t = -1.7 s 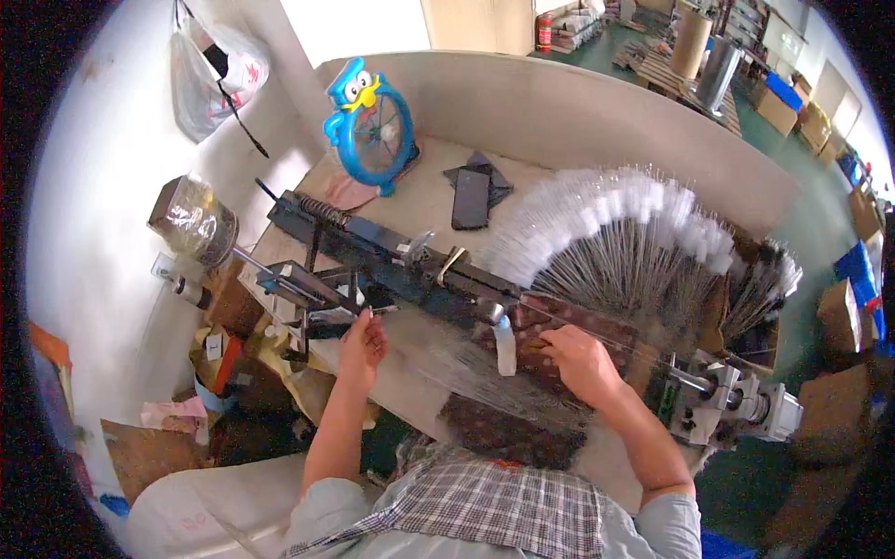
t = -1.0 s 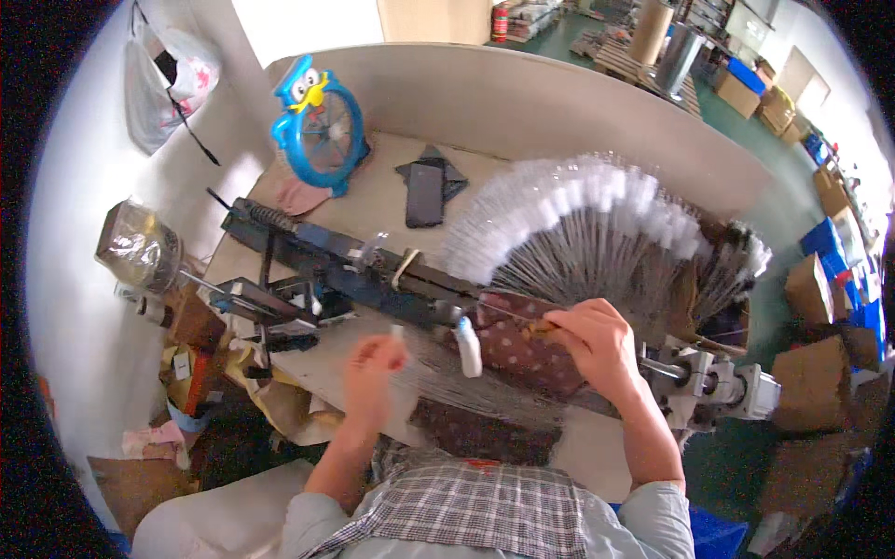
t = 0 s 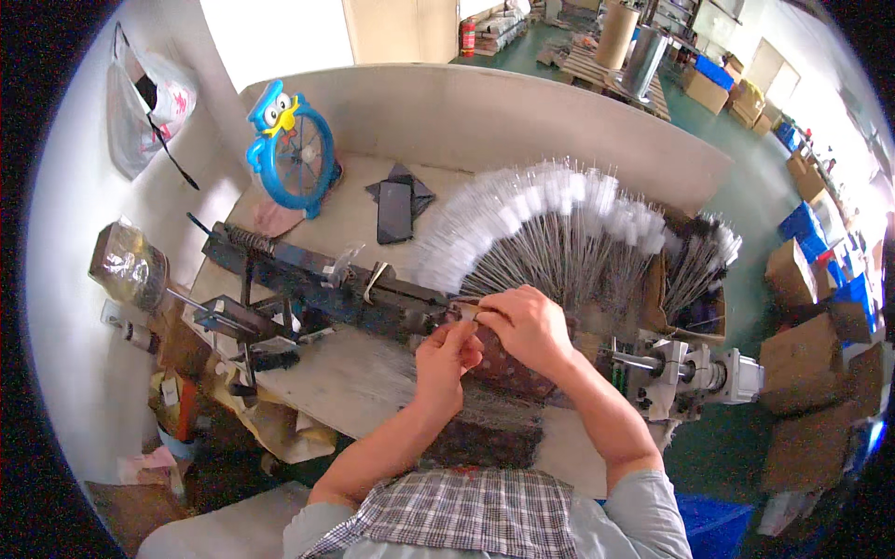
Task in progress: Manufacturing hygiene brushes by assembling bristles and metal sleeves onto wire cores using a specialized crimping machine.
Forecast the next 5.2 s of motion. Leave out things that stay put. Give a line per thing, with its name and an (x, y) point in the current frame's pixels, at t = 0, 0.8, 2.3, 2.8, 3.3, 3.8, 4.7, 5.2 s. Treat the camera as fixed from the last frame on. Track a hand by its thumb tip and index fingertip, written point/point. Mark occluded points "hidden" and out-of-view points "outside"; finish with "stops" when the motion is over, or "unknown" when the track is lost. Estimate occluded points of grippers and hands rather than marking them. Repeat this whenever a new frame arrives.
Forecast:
wire brush core: hidden hidden hidden hidden hidden hidden (506, 393) (535, 397)
white bristle tuft: (467, 313) (468, 312) (462, 318) (463, 319) (487, 327) stops
left hand: (464, 323)/(470, 329) (456, 322)/(462, 324) (464, 325)/(466, 317) (465, 325)/(466, 316) (423, 319)/(461, 314) (396, 354)/(405, 345) (408, 359)/(416, 358) (390, 358)/(419, 378)
right hand: (484, 315)/(487, 310) (478, 329)/(476, 309) (488, 334)/(485, 317) (486, 335)/(483, 318) (509, 346)/(508, 336) (535, 380)/(535, 368) (570, 412)/(555, 396) (602, 400)/(595, 386)

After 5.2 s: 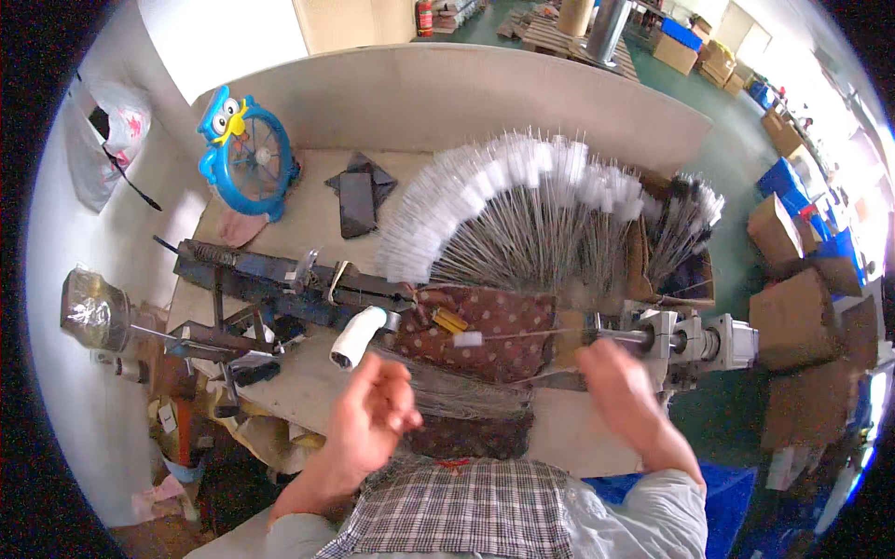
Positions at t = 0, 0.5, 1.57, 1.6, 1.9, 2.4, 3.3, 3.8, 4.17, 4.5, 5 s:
white clamp lever handle: (357, 338) (357, 338) (441, 354) (425, 351) (428, 350) (419, 349) stops
small yellow brass spacer: (449, 321) (449, 321) (450, 323) (450, 323) (451, 323) (462, 319) (480, 312) (500, 339) (440, 289) hidden hidden
wire brush core: (517, 334) (480, 328) hidden hidden hidden hidden hidden hidden hidden hidden hidden
wire brush core: (524, 380) (541, 262) (537, 324) (537, 324) (571, 330) stops
white bristle tuft: hidden hidden hidden hidden hidden hidden (412, 346) (476, 309) (441, 300) stops
left hand: (366, 357)/(398, 376) (540, 330)/(546, 315) (402, 330)/(409, 342) (425, 333)/(415, 345) (430, 333)/(430, 342) (411, 350)/(397, 340) (410, 357)/(416, 357) (471, 319)/(475, 319) (433, 310)/(442, 315) (434, 308)/(456, 319) (436, 311)/(440, 314)
right hand: (594, 379)/(586, 365) (603, 318)/(596, 297) (426, 306)/(432, 301) (426, 306)/(433, 301) (458, 317)/(454, 308) (460, 343)/(456, 328) (500, 316)/(496, 300) (519, 340)/(517, 324) (461, 299)/(463, 291) (457, 307)/(458, 301) (455, 319)/(453, 297)

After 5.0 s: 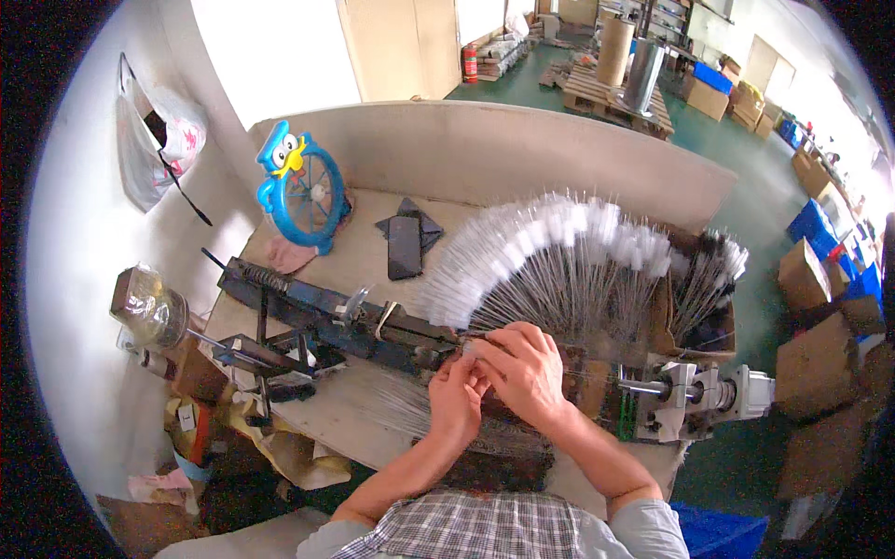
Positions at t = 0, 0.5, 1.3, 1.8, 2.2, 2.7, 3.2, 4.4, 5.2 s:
wire brush core: hidden hidden hidden hidden hidden hidden hidden (637, 300) (515, 369)
white bristle tuft: (470, 349) (467, 352) (466, 352) (468, 350) (490, 363) (490, 363) (490, 363) (490, 363) hidden
left hand: (467, 356)/(470, 358) (462, 358)/(466, 357) (469, 358)/(473, 355) (473, 354)/(473, 349) (447, 354)/(469, 352) (422, 377)/(443, 371) (230, 397)/(247, 399) (515, 434)/(520, 447) (489, 397)/(494, 376)
right hand: (484, 363)/(483, 343) (482, 368)/(478, 350) (493, 365)/(489, 344) (489, 366)/(487, 346) (511, 374)/(514, 368) (542, 400)/(538, 388) (571, 433)/(568, 426) (669, 389)/(666, 379) (541, 377)/(541, 370)

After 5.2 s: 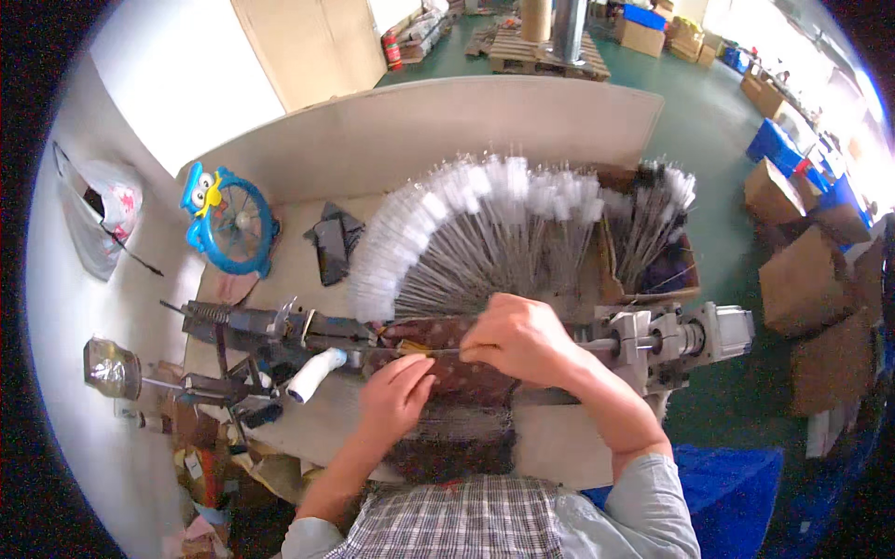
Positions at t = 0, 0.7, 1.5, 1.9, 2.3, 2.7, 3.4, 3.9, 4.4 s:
white clamp lever handle: (315, 375) (393, 383) (381, 378) stops
small yellow brass spacer: (413, 348) hidden hidden (427, 367) (443, 331) (452, 351) (414, 344) hidden hidden
wire brush core: (445, 351) (483, 349) (501, 353) stops
white bristle tuft: hidden hidden hidden (284, 385) (361, 379) (440, 335) (394, 339) (397, 338) (389, 337)
left hand: (432, 382)/(430, 361) (406, 369)/(402, 382) (369, 376)/(362, 377) (284, 388)/(294, 390) (363, 388)/(371, 389) (436, 344)/(443, 340) (396, 344)/(420, 350) (396, 344)/(409, 340) (402, 345)/(404, 338)
right hand: (471, 354)/(471, 347) (394, 342)/(398, 337) (447, 374)/(440, 368) (438, 371)/(428, 359) (457, 333)/(455, 321) (470, 354)/(462, 339) (416, 333)/(417, 326) (412, 349)/(408, 330) (416, 352)/(403, 336)

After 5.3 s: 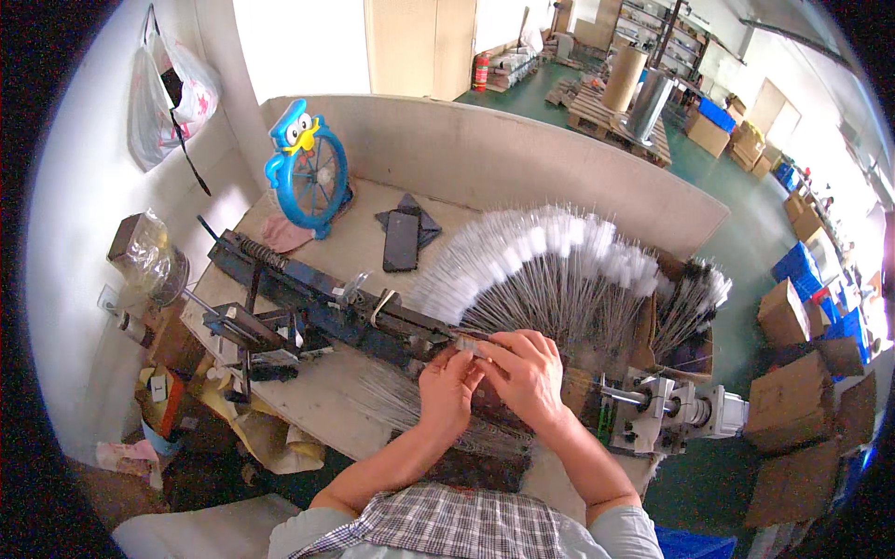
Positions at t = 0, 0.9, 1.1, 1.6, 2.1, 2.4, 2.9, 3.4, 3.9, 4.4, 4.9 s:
white clamp lever handle: (443, 376) (443, 376) (443, 376) (443, 376) (443, 376) (443, 376) (443, 376) (456, 387) (410, 360) stops
wire brush core: (580, 382) (580, 382) (580, 382) (580, 382) (580, 382) (580, 382) (580, 382) (580, 382) (580, 382) (527, 362) (503, 363)
wire brush core: hidden hidden hidden hidden hidden (494, 440) (510, 426) (515, 424) (524, 425) (553, 321) (534, 336)
white bristle tuft: (468, 347) (468, 345) (467, 344) (483, 349) (483, 349) (483, 349) (483, 349) (483, 349) (483, 349) (484, 356) (473, 361)
left hand: (465, 354)/(467, 350) (467, 353)/(468, 349) (468, 355)/(469, 345) (423, 345)/(459, 341) (433, 376)/(442, 362) (289, 380)/(298, 382) (245, 382)/(254, 385) (453, 378)/(454, 380) (430, 415)/(447, 430) (583, 387)/(591, 368) (542, 381)/(541, 377)
right hand: (486, 363)/(485, 347) (488, 362)/(487, 347) (487, 362)/(486, 343) (501, 371)/(502, 359) (532, 408)/(532, 394) (546, 453)/(546, 449) (567, 446)/(568, 443) (571, 443)/(564, 432) (584, 447)/(578, 433) (610, 374)/(606, 359) (602, 370)/(601, 361)

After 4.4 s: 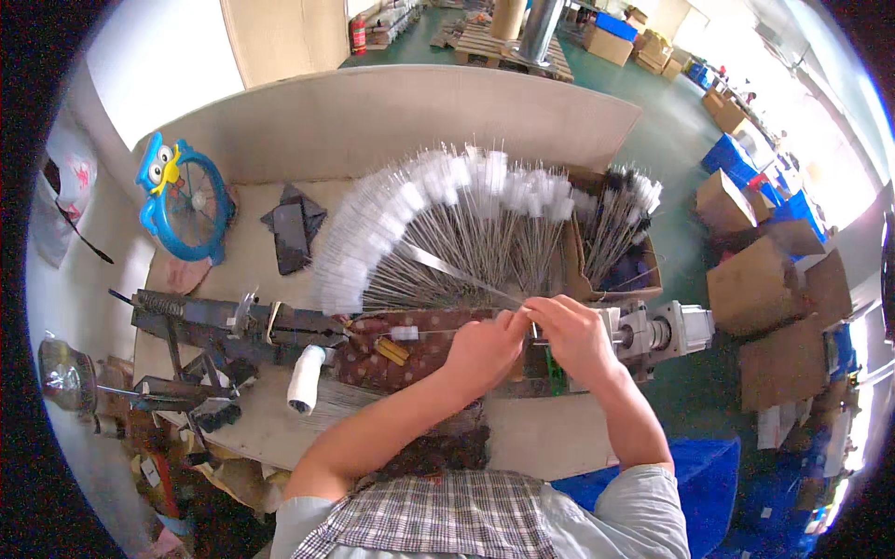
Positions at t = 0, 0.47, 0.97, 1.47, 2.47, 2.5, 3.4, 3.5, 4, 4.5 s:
white clamp lever handle: (305, 379) (305, 379) (305, 379) (305, 379) (352, 371) (352, 370) (347, 361) (347, 361) hidden hidden
small yellow brass spacer: (392, 351) (392, 351) hidden hidden hidden hidden (406, 332) (410, 337) (368, 319) (367, 325)
wire brush core: (445, 331) (413, 339) hidden hidden hidden hidden hidden hidden hidden hidden
wire brush core: (461, 277) (447, 300) (417, 334) (462, 341) (506, 340) stops
white bristle tuft: hidden hidden hidden hidden hidden hidden (370, 362) (399, 341) (365, 331) (370, 335)
left hand: (519, 338)/(521, 315) (474, 341)/(472, 338) (459, 316)/(466, 293) (307, 374)/(330, 379) (375, 380)/(361, 377) (369, 381)/(355, 379) (362, 372)/(372, 372) (397, 354)/(410, 355) (366, 338)/(374, 341) (351, 334)/(381, 337)
right hand: (542, 320)/(533, 305) (532, 317)/(529, 308) (492, 342)/(490, 335) (360, 338)/(360, 332) (398, 370)/(393, 351) (401, 376)/(397, 357) (425, 334)/(426, 319) (431, 336)/(431, 321) (388, 322)/(391, 315) (387, 336)/(386, 319)

